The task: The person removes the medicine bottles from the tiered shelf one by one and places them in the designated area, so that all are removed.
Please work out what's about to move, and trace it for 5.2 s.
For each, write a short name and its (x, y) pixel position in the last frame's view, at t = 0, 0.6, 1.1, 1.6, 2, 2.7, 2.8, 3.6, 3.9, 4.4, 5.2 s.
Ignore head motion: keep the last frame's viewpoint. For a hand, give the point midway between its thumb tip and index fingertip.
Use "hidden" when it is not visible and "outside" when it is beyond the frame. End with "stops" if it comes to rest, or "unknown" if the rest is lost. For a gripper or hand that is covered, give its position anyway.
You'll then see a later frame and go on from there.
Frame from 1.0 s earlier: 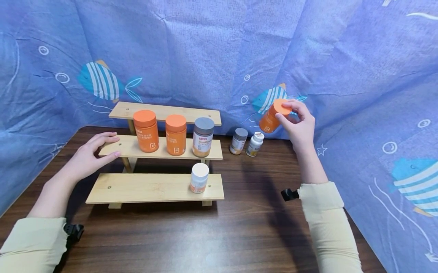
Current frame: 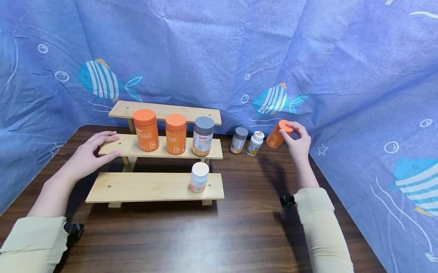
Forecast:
orange medicine bottle: (279, 134) (274, 141) (272, 144) stops
right hand: (285, 126) (281, 133) (278, 136) (277, 137) (278, 137) (279, 135) (278, 135) (267, 128) (263, 127) (255, 126) (236, 131)

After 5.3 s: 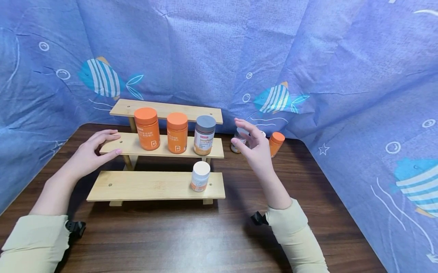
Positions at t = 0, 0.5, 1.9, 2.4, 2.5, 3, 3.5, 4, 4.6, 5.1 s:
large gray-capped medicine bottle: (204, 136) (204, 136) (204, 136) (204, 136) (204, 136) (210, 136) (221, 137) (234, 140) (242, 146) (244, 152)
right hand: (235, 132) (221, 132) (204, 125) (204, 125) (205, 125) (211, 126) (222, 128) (236, 131) (245, 137) (248, 144)

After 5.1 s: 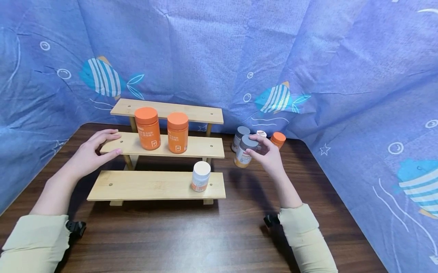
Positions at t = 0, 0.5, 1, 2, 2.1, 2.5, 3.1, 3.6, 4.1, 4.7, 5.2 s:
right hand: (249, 144) (247, 147) (245, 149) (248, 147) (248, 147) (248, 143) (243, 135) (233, 127) (217, 122) (196, 119) (179, 119)

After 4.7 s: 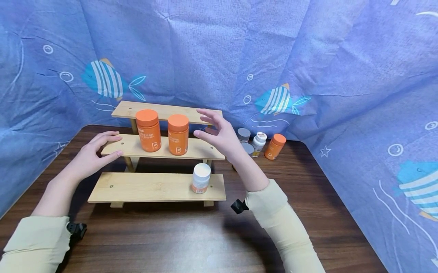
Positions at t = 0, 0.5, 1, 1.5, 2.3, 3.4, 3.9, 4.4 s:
orange medicine bottle: (178, 135) (178, 135) (178, 135) (178, 135) (180, 136) (195, 130) (208, 126) (219, 127)
right hand: (195, 121) (179, 120) (171, 122) (171, 123) (172, 123) (189, 117) (204, 114) (217, 113)

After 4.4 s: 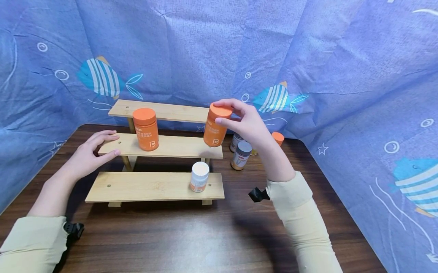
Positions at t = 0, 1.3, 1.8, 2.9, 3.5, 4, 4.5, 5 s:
orange medicine bottle: (217, 125) (256, 136) (264, 144) (258, 158) stops
right hand: (215, 111) (259, 125) (268, 134) (261, 150) (261, 151) (261, 151) (263, 147) (261, 140)

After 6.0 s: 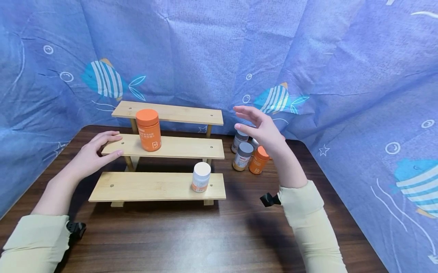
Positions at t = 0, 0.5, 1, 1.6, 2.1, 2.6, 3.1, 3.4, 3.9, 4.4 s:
right hand: (235, 116) (214, 111) (190, 110) (164, 112) (145, 115) (140, 114) (142, 119) (144, 120) (146, 117) (148, 113)

